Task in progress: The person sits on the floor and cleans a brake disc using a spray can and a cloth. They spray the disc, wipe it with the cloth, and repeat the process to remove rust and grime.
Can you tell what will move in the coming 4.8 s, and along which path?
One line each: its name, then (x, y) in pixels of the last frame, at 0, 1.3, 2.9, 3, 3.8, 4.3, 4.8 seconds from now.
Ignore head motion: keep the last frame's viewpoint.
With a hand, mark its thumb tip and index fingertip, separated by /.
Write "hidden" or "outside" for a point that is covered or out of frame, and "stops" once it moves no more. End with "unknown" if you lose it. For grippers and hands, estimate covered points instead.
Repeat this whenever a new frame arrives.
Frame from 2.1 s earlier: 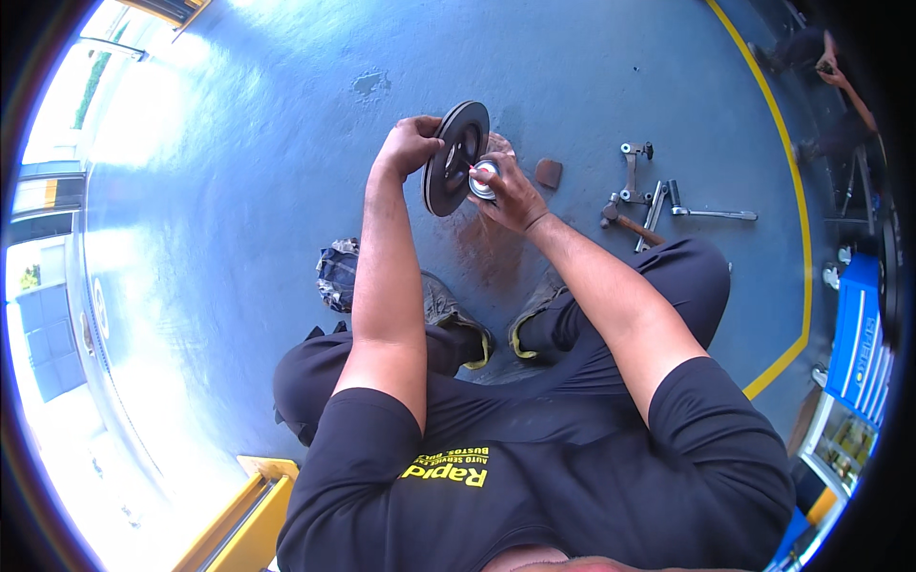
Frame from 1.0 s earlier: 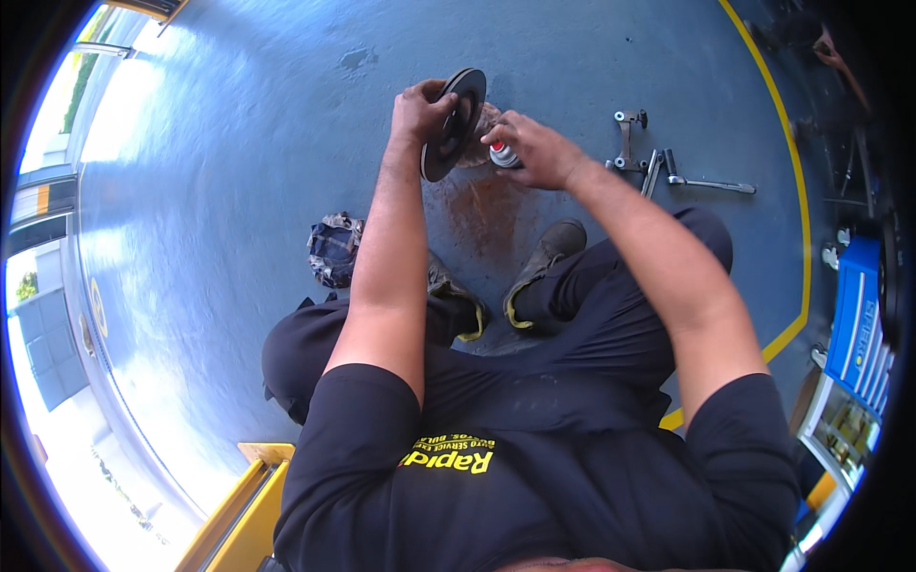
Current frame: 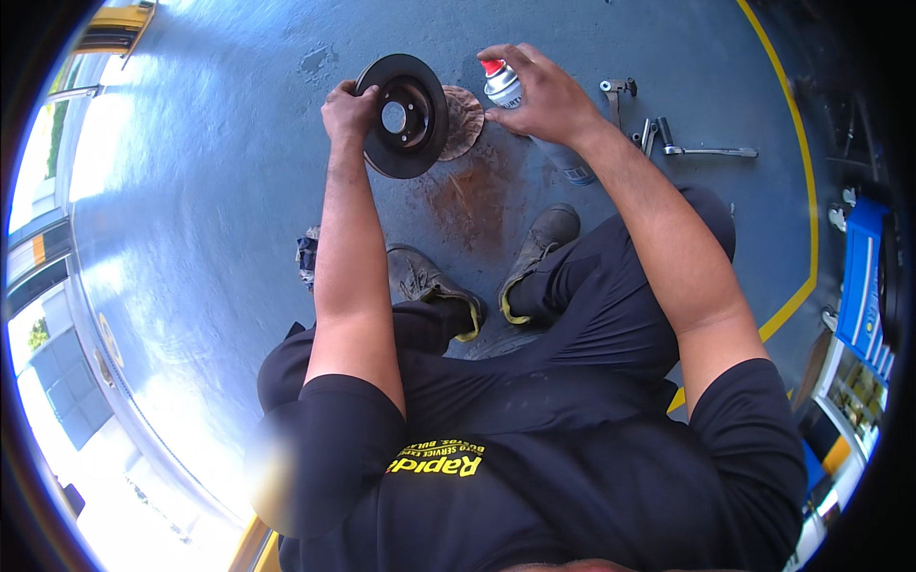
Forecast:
metal brake disc: (402, 116) (426, 124) (408, 134) (410, 135) (446, 122) (466, 126) (482, 124)
spray can with red nozzle: (530, 114) (544, 97) (510, 91) (512, 92) (557, 96) (572, 130) (539, 157)
left hand: (376, 86)/(356, 86) (364, 104)/(349, 90) (353, 117)/(367, 94) (356, 116)/(368, 94) (445, 91)/(431, 70) (506, 92)/(476, 76) (524, 83)/(491, 74)
right hand: (486, 109)/(483, 55) (494, 82)/(482, 29) (490, 106)/(467, 57) (490, 106)/(468, 58) (560, 91)/(563, 54) (596, 125)/(597, 85) (554, 117)/(533, 85)

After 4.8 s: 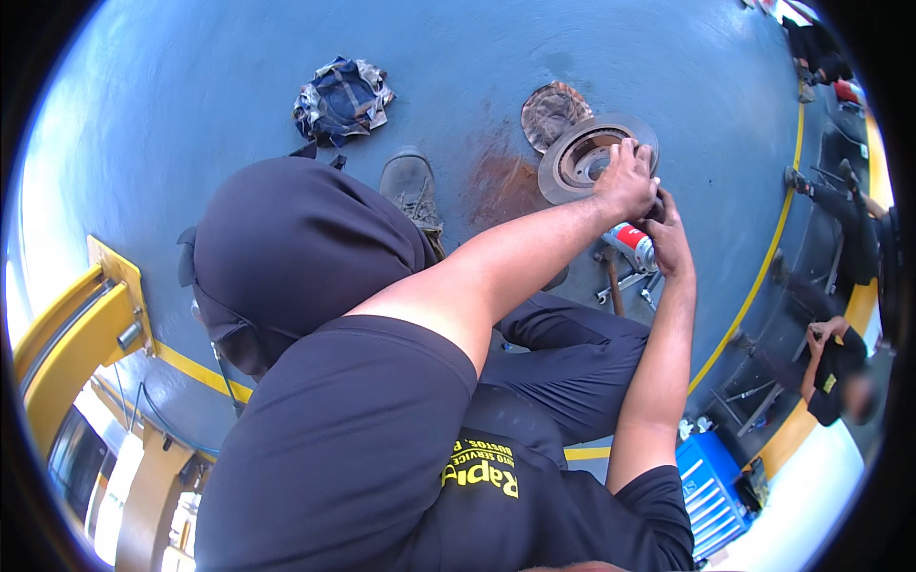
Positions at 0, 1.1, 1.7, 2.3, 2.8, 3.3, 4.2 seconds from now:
left hand: (658, 183)/(645, 150) (546, 172)/(566, 150) (544, 191)/(549, 187) (559, 158)/(557, 156) (565, 165)/(567, 163) (590, 173)/(607, 173) (538, 128)/(536, 116)
right hand: (643, 219)/(650, 184) (605, 168)/(630, 158) (604, 168)/(623, 152) (602, 170)/(624, 153) (606, 168)/(625, 151) (623, 170)/(638, 153) (621, 170)/(639, 150)

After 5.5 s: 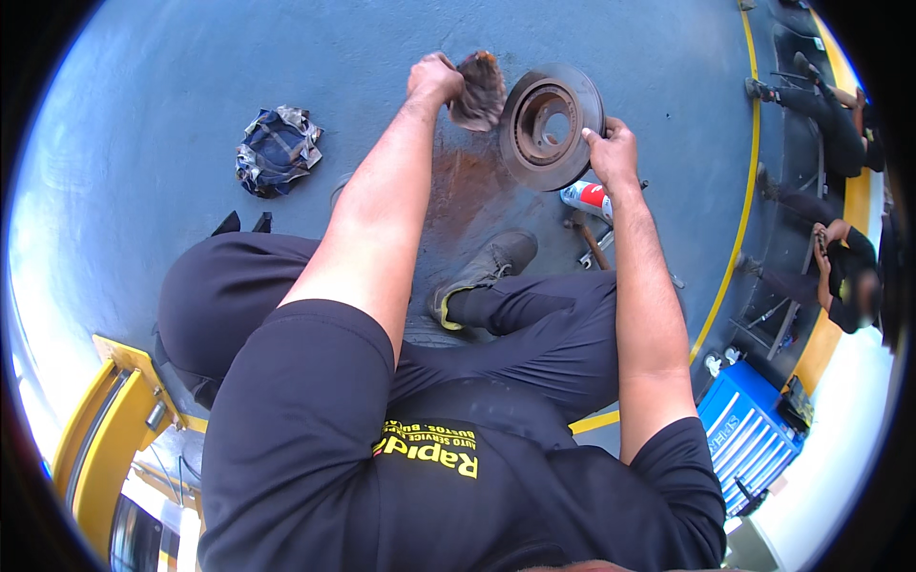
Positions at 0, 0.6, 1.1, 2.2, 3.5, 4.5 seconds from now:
round maroon and brown cloth: (478, 92) (527, 115) (520, 121) (516, 137) (543, 108) (503, 128)
left hand: (454, 79)/(450, 71) (523, 126)/(526, 116) (518, 156)/(532, 129) (528, 168)/(542, 149) (528, 89)/(540, 86) (533, 156)/(535, 139)
right hand: (584, 129)/(595, 123) (572, 127)/(586, 111) (564, 125)/(582, 107) (564, 127)/(580, 107) stops

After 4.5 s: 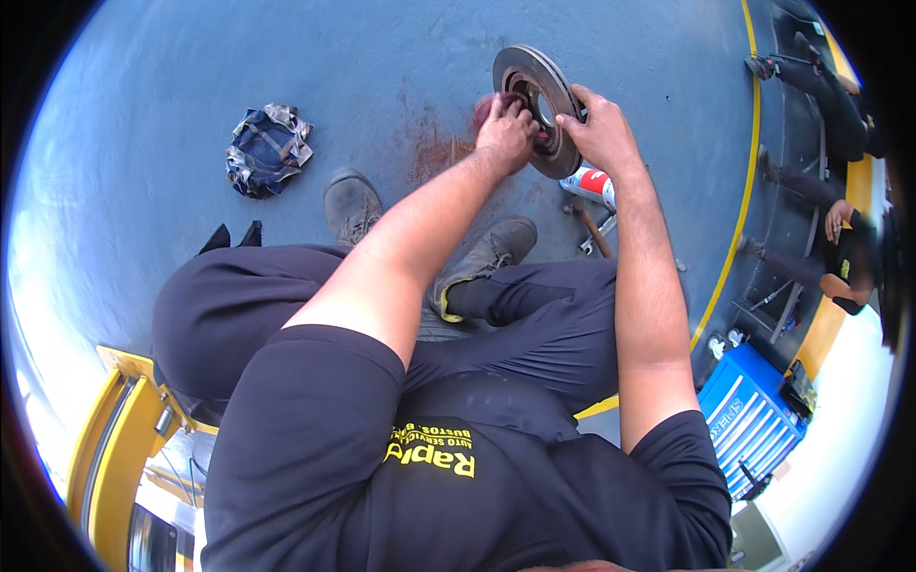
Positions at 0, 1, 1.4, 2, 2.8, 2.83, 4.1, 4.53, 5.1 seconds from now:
round maroon and brown cloth: (499, 116) (369, 35) (329, 37) (378, 91) (452, 151) (454, 154) (467, 146) (477, 164) (378, 122)
left hand: (531, 143)/(534, 126) (362, 30)/(363, 18) (320, 38)/(317, 26) (400, 113)/(377, 72) (463, 169)/(464, 147) (467, 172)/(466, 152) (474, 173)/(474, 162) (466, 143)/(470, 149) (365, 99)/(352, 96)
right hand: (563, 116)/(575, 88) (567, 108)/(575, 88) (563, 110)/(563, 88) (573, 111)/(581, 88) (581, 108)/(592, 87) (582, 109)/(593, 88) (573, 107)/(583, 84) stops

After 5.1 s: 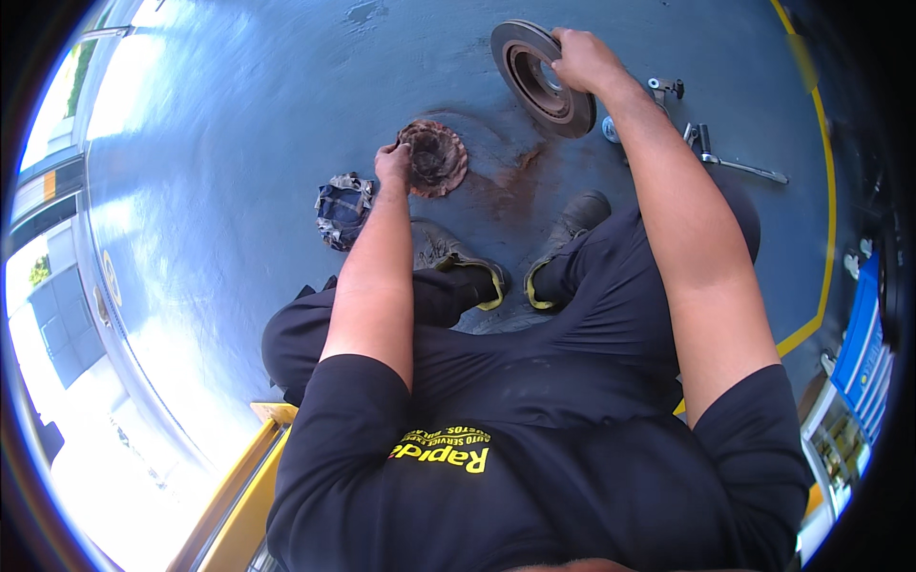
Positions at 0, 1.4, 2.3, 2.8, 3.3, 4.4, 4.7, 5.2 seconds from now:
metal brake disc: (542, 79) (538, 79) (537, 77) (523, 74) (529, 76) (572, 70) (582, 66) (562, 58)
round maroon and brown cloth: (431, 157) (461, 107) (511, 149) (513, 147) (435, 91) (440, 96) (546, 120) (488, 101)
left hand: (409, 144)/(401, 146) (481, 127)/(466, 103) (521, 164)/(516, 160) (513, 161)/(513, 156) (442, 101)/(438, 82) (450, 107)/(449, 107) (551, 139)/(556, 133) (481, 97)/(480, 94)
right hand: (556, 60)/(555, 39) (553, 74)/(555, 54) (558, 81)/(557, 48) (548, 79)/(539, 46) (541, 86)/(557, 41) (589, 59)/(588, 32) (595, 55)/(603, 29) (582, 49)/(579, 21)

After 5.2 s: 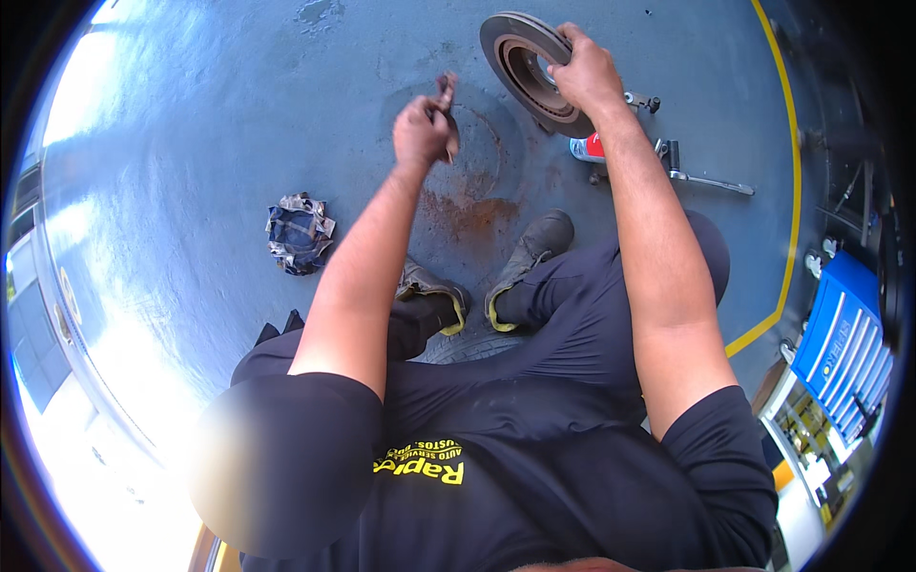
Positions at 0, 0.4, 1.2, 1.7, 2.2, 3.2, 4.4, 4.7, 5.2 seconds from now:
metal brake disc: (535, 74) (533, 77) (520, 81) (534, 93) (534, 91) (540, 100) (527, 89) stops
round maroon and brown cloth: (447, 114) (495, 140) (398, 186) (454, 198) (484, 209) (505, 183) (470, 153) (438, 159) (461, 177)
left hand: (439, 111)/(437, 107) (512, 160)/(513, 144) (394, 200)/(391, 194) (469, 211)/(463, 208) (494, 235)/(481, 190) (509, 191)/(492, 180) (474, 158)/(450, 147) (437, 151)/(415, 149) (472, 186)/(447, 167)
right hand: (559, 66)/(559, 33) (554, 71)/(562, 44) (536, 58)/(534, 32) (543, 59)/(544, 28) (543, 59)/(542, 30) (550, 60)/(547, 28) (543, 60)/(544, 29) (536, 55)/(535, 25) (546, 57)/(546, 27)

